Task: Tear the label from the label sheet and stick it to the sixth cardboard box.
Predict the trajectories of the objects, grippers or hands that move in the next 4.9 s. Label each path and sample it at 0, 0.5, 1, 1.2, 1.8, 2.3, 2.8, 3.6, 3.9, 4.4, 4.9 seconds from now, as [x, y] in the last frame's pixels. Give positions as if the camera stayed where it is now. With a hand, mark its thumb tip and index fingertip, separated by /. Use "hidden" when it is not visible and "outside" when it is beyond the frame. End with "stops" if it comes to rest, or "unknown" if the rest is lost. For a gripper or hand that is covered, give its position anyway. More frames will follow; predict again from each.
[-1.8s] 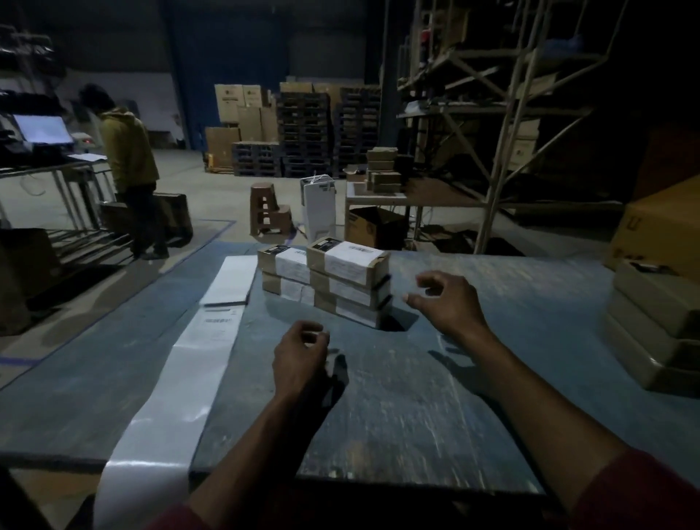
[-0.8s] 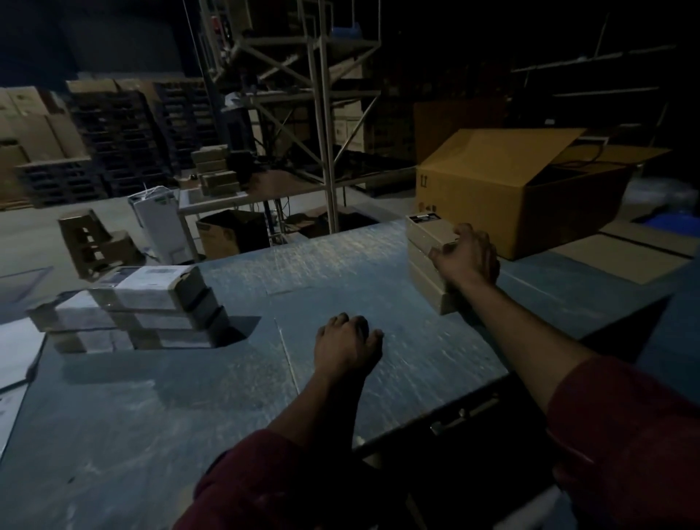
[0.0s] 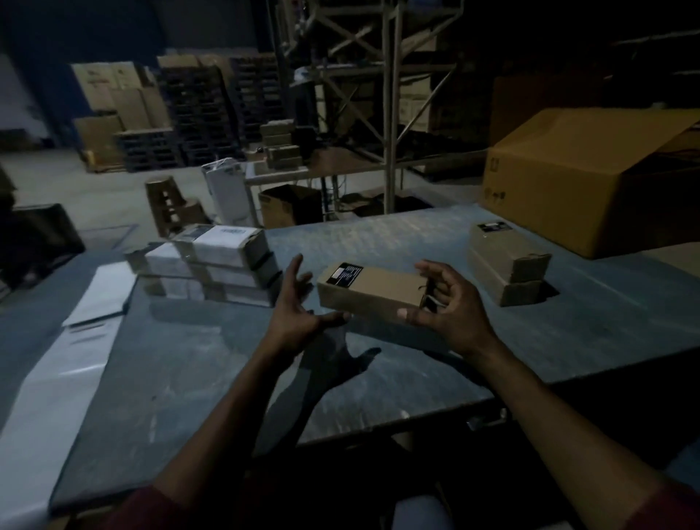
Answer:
small brown cardboard box: [372, 291] [232, 372] [162, 395] stops
long white label sheet strip: [74, 355] [74, 355] [74, 355] outside outside outside outside outside outside outside outside
white barcode shipping label: [83, 341] [83, 341] [83, 341] [83, 341] [83, 341] [118, 427] [109, 427] [109, 427] [103, 427] [86, 428] [97, 428]
left hand: [349, 316]/[306, 257] [215, 409]/[191, 345] [112, 366]/[87, 350] [104, 370]/[83, 382] [38, 453]/[43, 404] [47, 491]/[57, 443] [32, 478]/[40, 457] [41, 477]/[30, 456] [8, 490]/outside [6, 484]/outside [11, 489]/[2, 476]
right hand: [400, 312]/[414, 266] [297, 382]/[281, 327] [232, 361]/[224, 319] [170, 365]/[163, 328] [101, 409]/[86, 384] [73, 478]/[60, 433] [56, 469]/[30, 441] [38, 474]/[25, 443] [77, 448]/[49, 431] outside/[6, 433] outside

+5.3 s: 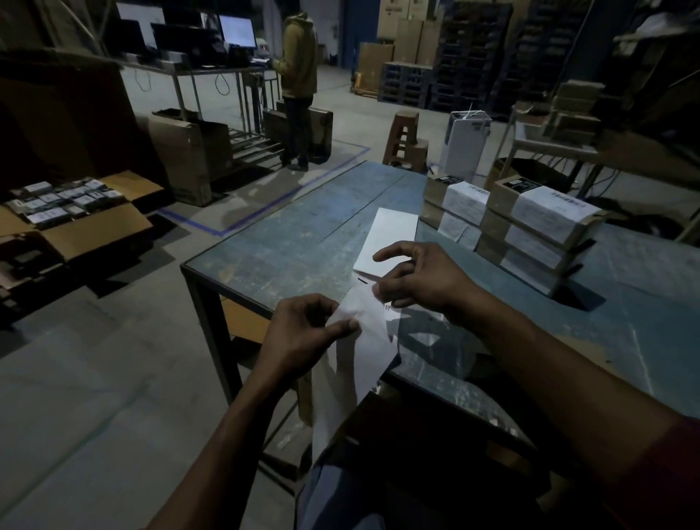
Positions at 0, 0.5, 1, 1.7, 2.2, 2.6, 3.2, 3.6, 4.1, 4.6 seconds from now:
long white label sheet strip: [359, 341] [368, 325] [379, 313] [358, 309] [366, 298] [366, 294] [352, 291] stops
white barcode shipping label: [378, 308] [396, 284] [412, 267] [406, 258] [406, 262] [433, 238] [433, 282] [469, 259] [579, 321] [594, 349]
left hand: [356, 324]/[346, 319] [353, 319]/[352, 261] [364, 326]/[372, 290] [336, 325]/[339, 307] [386, 316]/[353, 278] [384, 305]/[342, 310] [402, 233]/[420, 276] [444, 263]/[448, 266] [550, 307]/[557, 311] [552, 364]/[517, 290]
right hand: [379, 291]/[378, 265] [411, 261]/[418, 230] [433, 239]/[447, 204] [433, 224]/[447, 183] [432, 229]/[447, 189] [463, 207]/[479, 168] [458, 257]/[464, 224] [458, 333]/[470, 290] [609, 313]/[620, 301] [622, 354]/[634, 338]

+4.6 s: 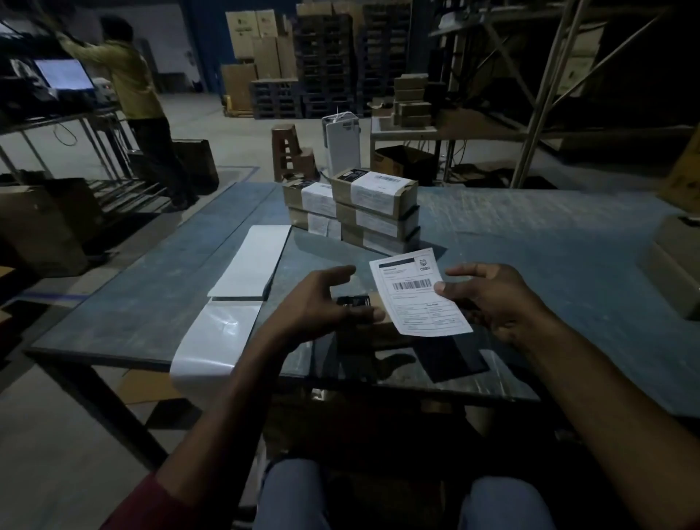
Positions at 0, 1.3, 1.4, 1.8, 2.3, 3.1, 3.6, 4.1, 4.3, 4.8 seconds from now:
small brown cardboard box: [385, 326] [362, 322] [364, 322] [363, 320] [364, 320] [374, 325] [375, 327] [382, 297] [387, 280] [364, 276]
white barcode shipping label: [418, 293] [409, 301] [409, 301] [408, 300] [407, 301] [406, 305] [405, 309] [394, 313] [395, 308] [389, 314]
left hand: [381, 316]/[354, 266] [366, 337]/[355, 266] [364, 337]/[356, 267] [363, 337]/[366, 284] [366, 334]/[376, 295] [369, 333]/[377, 294] [369, 334]/[375, 293] [357, 327]/[353, 244] [350, 342]/[354, 253] [376, 312]/[353, 278]
right hand: [435, 290]/[443, 275] [426, 298]/[440, 279] [427, 300]/[441, 279] [424, 298]/[440, 278] [424, 298]/[440, 278] [423, 302]/[438, 283] [418, 308]/[447, 289] [410, 302]/[407, 286] [414, 298]/[411, 279] [402, 285]/[404, 277]

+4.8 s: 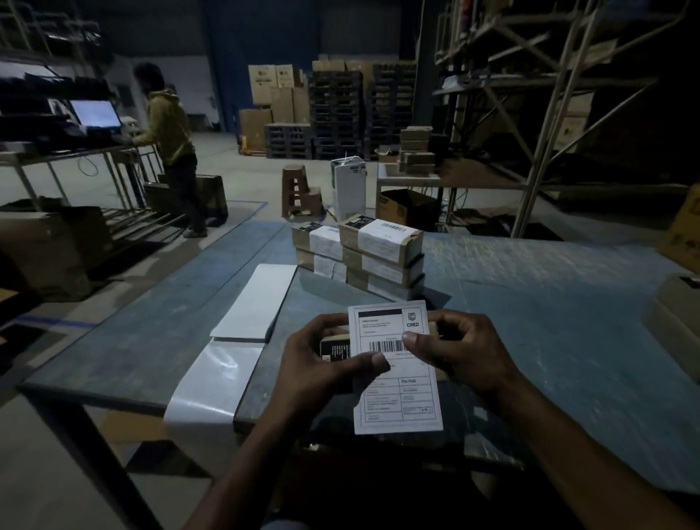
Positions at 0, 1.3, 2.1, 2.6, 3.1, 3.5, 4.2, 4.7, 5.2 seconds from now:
small brown cardboard box: [381, 352] [372, 353] [366, 333] [371, 341] [375, 353] [377, 361] [370, 345] [377, 343] [381, 345]
white barcode shipping label: [394, 366] [382, 347] [379, 348] [380, 358] [382, 366] [383, 362] [378, 347] [387, 350] [397, 351]
left hand: [381, 365]/[359, 327] [370, 337]/[313, 295] [333, 304]/[338, 317] [375, 348]/[319, 294] [369, 349]/[332, 317] [375, 377]/[344, 345] [357, 368]/[325, 319] [369, 374]/[326, 312] [368, 377]/[344, 307]
right hand: [408, 336]/[410, 329] [387, 327]/[414, 291] [397, 309]/[393, 300] [383, 344]/[390, 309] [380, 362]/[392, 326] [387, 373]/[391, 330] [392, 372]/[390, 332] [402, 394]/[400, 337] [412, 392]/[408, 331]

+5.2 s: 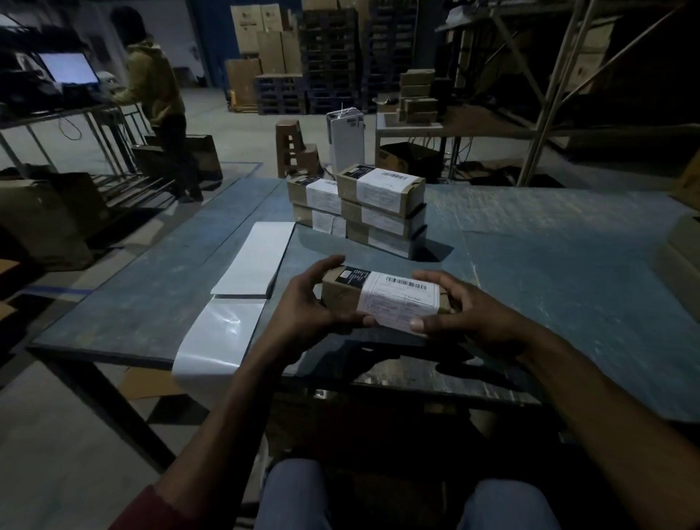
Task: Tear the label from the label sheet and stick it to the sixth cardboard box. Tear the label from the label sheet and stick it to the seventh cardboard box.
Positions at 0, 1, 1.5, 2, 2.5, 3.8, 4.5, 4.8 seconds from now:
small brown cardboard box: [383, 298] [454, 266] stops
long white label sheet strip: [233, 310] [233, 310] [248, 302] [237, 273] [249, 245] [244, 259] [230, 263] [230, 263]
white barcode shipping label: [398, 299] [463, 263] stops
left hand: [370, 326]/[344, 259] [401, 309]/[380, 280] [243, 288]/[236, 278] [234, 298]/[221, 272] [245, 227]/[220, 206] [247, 214]/[235, 203] [266, 215]/[267, 210] [442, 237]/[444, 240]
right hand: [414, 339]/[409, 281] [462, 292]/[480, 249] [261, 297]/[268, 269] [227, 203]/[219, 198] [254, 170]/[245, 166] [243, 237]/[248, 237] [272, 234]/[270, 234] [456, 255]/[453, 253]

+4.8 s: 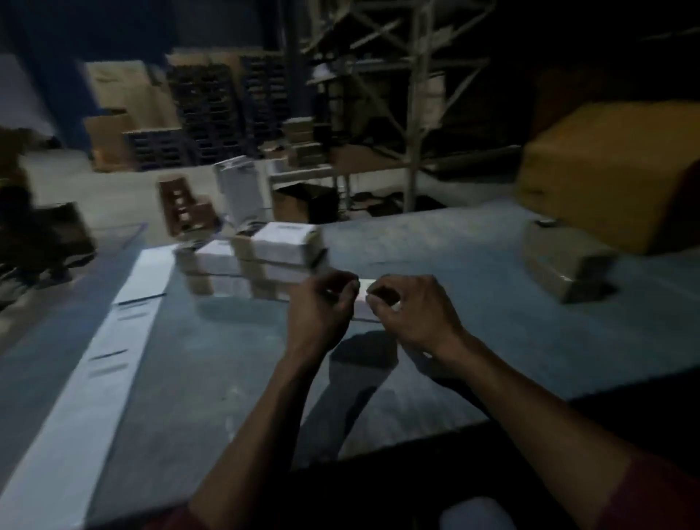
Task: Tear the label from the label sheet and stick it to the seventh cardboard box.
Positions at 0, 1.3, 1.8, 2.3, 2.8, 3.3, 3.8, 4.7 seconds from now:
small brown cardboard box: [569, 249] [449, 279] [274, 373] [238, 379] stops
long white label sheet strip: [109, 355] [109, 355] [109, 355] [109, 355] [78, 438] [71, 455] [68, 476] [84, 484]
white barcode shipping label: [101, 380] [101, 380] [101, 380] [101, 380] [67, 435] [64, 437] [49, 454] [55, 456]
left hand: [353, 282]/[356, 283] [371, 253]/[355, 246] [237, 368]/[208, 347] [88, 396]/[62, 379] [62, 484]/outside [62, 479]/[3, 436] [49, 472]/[16, 439] [59, 479]/[19, 427]
right hand: [370, 297]/[367, 295] [459, 295]/[470, 270] [317, 373]/[297, 336] [169, 378]/[160, 356] [85, 441]/[73, 417] [73, 480]/[90, 449] [60, 464]/[40, 443] [71, 469]/[39, 432]

